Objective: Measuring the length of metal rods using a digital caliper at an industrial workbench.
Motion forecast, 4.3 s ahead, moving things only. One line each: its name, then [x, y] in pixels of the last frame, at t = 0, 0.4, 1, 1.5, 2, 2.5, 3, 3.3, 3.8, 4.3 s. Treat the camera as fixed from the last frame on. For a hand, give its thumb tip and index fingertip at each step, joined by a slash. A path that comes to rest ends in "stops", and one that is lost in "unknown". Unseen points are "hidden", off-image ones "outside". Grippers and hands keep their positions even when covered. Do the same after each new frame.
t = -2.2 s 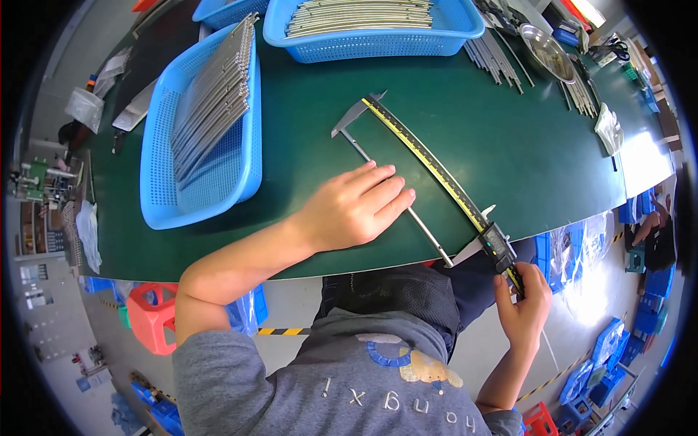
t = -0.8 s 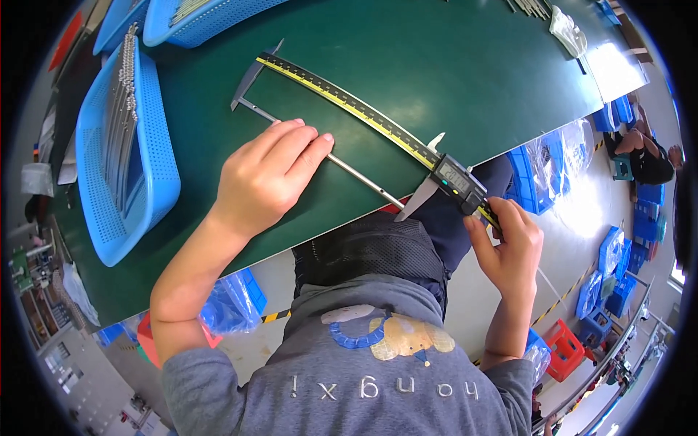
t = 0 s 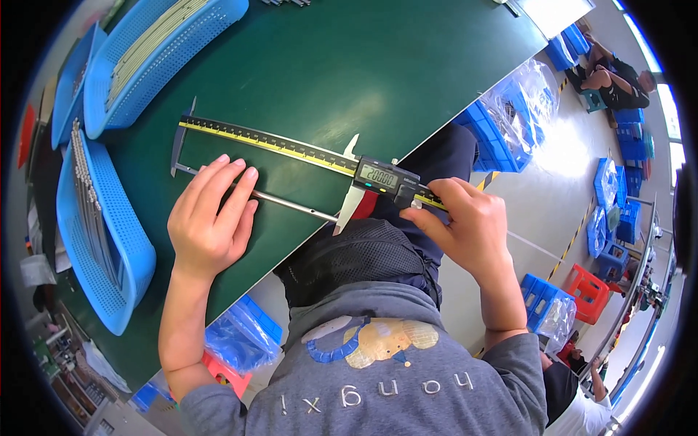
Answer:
digital caliper: [322, 159] [328, 149] [337, 138] [333, 128] [338, 135] [337, 132] [332, 138] [325, 143] [315, 149] [318, 147]
metal rod: [254, 193] [258, 187] [143, 60] hidden hidden hidden hidden hidden hidden hidden
metal rod: hidden hidden hidden [109, 234] [263, 184] [264, 187] [262, 179] [256, 181] [254, 187] [256, 187]
left hand: [245, 198]/[253, 174] [249, 193]/[252, 178] [135, 79]/[135, 75] [114, 235]/[105, 236] [300, 215]/[299, 204] [307, 216]/[305, 208] [295, 206]/[302, 193] [287, 206]/[294, 191] [279, 209]/[286, 196] [279, 207]/[288, 193]
right hand: [403, 215]/[430, 196] [415, 203]/[430, 185] [423, 187]/[435, 170] [432, 176]/[436, 154] [433, 186]/[440, 165] [434, 186]/[442, 166] [433, 198]/[440, 175] [425, 204]/[439, 181] [413, 208]/[436, 190] [415, 208]/[438, 190]

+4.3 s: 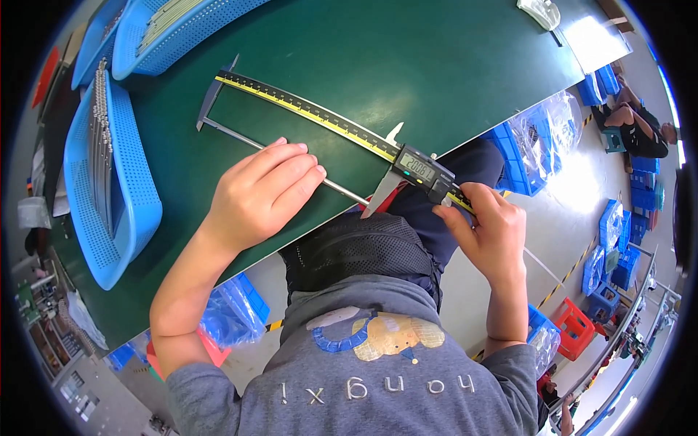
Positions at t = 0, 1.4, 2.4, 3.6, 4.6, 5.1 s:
digital caliper: [352, 131] [375, 124] [371, 123] [361, 128] [351, 136] [365, 132]
metal rod: [284, 158] [200, 10] hidden hidden hidden hidden
metal rod: hidden hidden [299, 164] [287, 153] [280, 157] [291, 158]
left hand: [304, 182]/[317, 170] [136, 51]/[133, 44] [342, 204]/[342, 196] [318, 180]/[323, 172] [298, 179]/[315, 166] [314, 187]/[328, 174]
right hand: [436, 209]/[461, 197] [451, 193]/[464, 174] [454, 192]/[466, 175] [442, 205]/[461, 187] [427, 207]/[448, 186] [454, 214]/[465, 192]

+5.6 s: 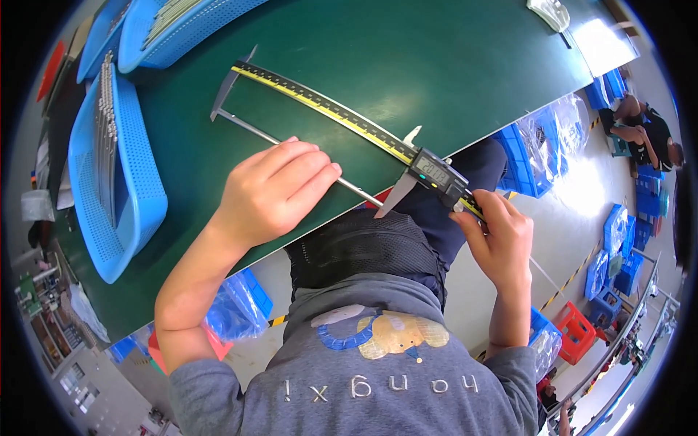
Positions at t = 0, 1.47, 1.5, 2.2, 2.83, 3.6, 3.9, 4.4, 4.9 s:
digital caliper: [368, 131] [365, 140] [366, 139] [350, 102] [346, 104] [347, 104] [342, 109] [378, 109] [389, 103]
metal rod: [298, 153] [295, 161] [296, 158] outside hidden hidden hidden hidden hidden
metal rod: hidden hidden hidden hidden hidden hidden [87, 181] [309, 152] [310, 134]
left hand: [320, 179]/[327, 170] [300, 180]/[322, 157] [300, 178]/[322, 157] outside [131, 47]/[133, 43] [119, 178]/[112, 176] [95, 186]/[88, 185] [355, 191]/[357, 181] [354, 173]/[354, 165]
right hand: [452, 214]/[471, 200] [435, 221]/[459, 197] [436, 220]/[459, 196] [421, 158]/[438, 114] [406, 157]/[419, 110] [403, 164]/[424, 114] [413, 169]/[436, 126] [461, 187]/[477, 166] [469, 185]/[484, 166]

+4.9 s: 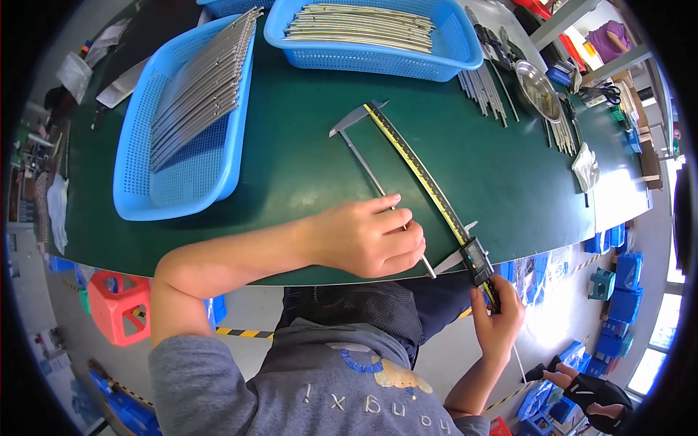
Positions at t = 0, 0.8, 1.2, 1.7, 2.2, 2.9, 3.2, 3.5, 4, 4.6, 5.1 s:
digital caliper: [443, 204] [436, 205] [435, 210] [430, 215] [425, 215] [432, 208] [437, 204] [439, 201] [441, 205] [441, 209] [441, 212]
metal rod: [389, 203] [382, 196] [382, 198] [379, 200] [376, 200] [363, 42] hidden hidden hidden hidden hidden
metal rod: hidden hidden hidden hidden hidden hidden hidden [201, 122] [364, 201] [389, 205] [386, 200]
left hand: [408, 249]/[412, 244] [391, 239]/[408, 236] [387, 235]/[407, 231] [386, 230]/[403, 226] [383, 230]/[396, 225] [395, 44]/[392, 42] [230, 80]/[226, 71] [208, 131]/[199, 122] [370, 236]/[394, 223] [400, 241]/[414, 234] [392, 234]/[416, 230]
right hand: [473, 290]/[490, 280] [468, 296]/[484, 282] [465, 298]/[482, 291] [457, 296]/[474, 293] [450, 291]/[469, 289] [459, 287]/[476, 286] [468, 286]/[484, 283] [473, 285]/[489, 282] [473, 288]/[488, 282] unknown

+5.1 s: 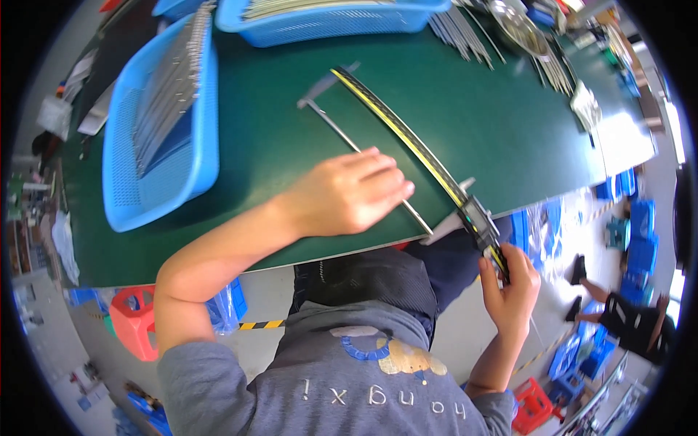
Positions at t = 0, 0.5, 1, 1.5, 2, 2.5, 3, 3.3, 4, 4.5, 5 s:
digital caliper: [436, 168] [427, 174] [423, 172] [417, 177] [414, 173] [429, 176] [415, 177] [415, 177] [415, 179] [415, 178] [409, 170]
metal rod: [371, 162] [367, 167] [364, 166] [358, 172] [358, 171] [365, 170] [359, 173] [360, 173] [357, 173] [478, 116] [449, 25]
left hand: [383, 198]/[407, 189] [375, 195]/[399, 186] [370, 195]/[394, 187] [362, 192]/[389, 185] [358, 192]/[381, 184] [366, 192]/[385, 186] [356, 189]/[384, 177] [352, 189]/[381, 175] [357, 191]/[378, 182] [461, 128]/[481, 121] [446, 31]/[446, 28]
right hand: [481, 258]/[497, 250] [469, 264]/[491, 259] [471, 263]/[489, 258] [462, 262]/[483, 262] [462, 262]/[482, 258] [474, 264]/[491, 261] [463, 263]/[482, 268] [460, 264]/[480, 266] [456, 264]/[480, 265] [454, 250]/[477, 255] [450, 246]/[473, 245]

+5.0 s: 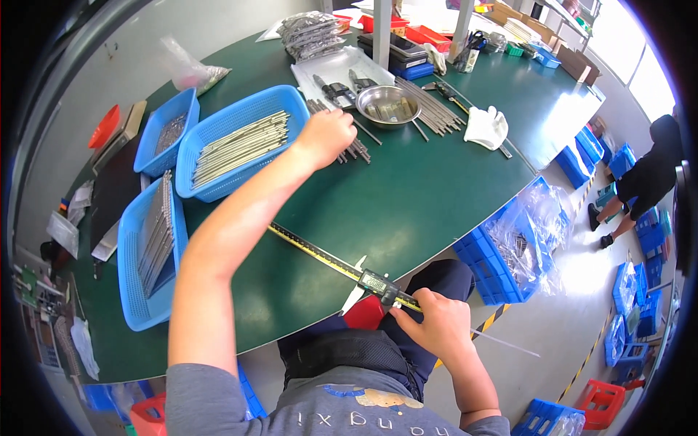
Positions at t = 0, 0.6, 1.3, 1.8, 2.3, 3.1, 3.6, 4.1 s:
digital caliper: [336, 264] [354, 244] [350, 254] [356, 251] [358, 252] [344, 260] [339, 262] [345, 257]
metal rod: hidden hidden [286, 284] [296, 269] [301, 270] [290, 270] [287, 272] [242, 148]
left hand: [338, 139]/[337, 137] [170, 263]/[164, 254] [309, 307]/[315, 299] [327, 301]/[328, 294] [329, 302]/[333, 293] [311, 296]/[321, 290] [303, 292]/[312, 282] [257, 144]/[264, 139]
right hand: [392, 313]/[417, 305] [419, 292]/[437, 286] [409, 305]/[425, 293] [416, 303]/[432, 291] [419, 308]/[433, 295] [404, 314]/[425, 305] [395, 314]/[418, 306] [401, 310]/[420, 302]

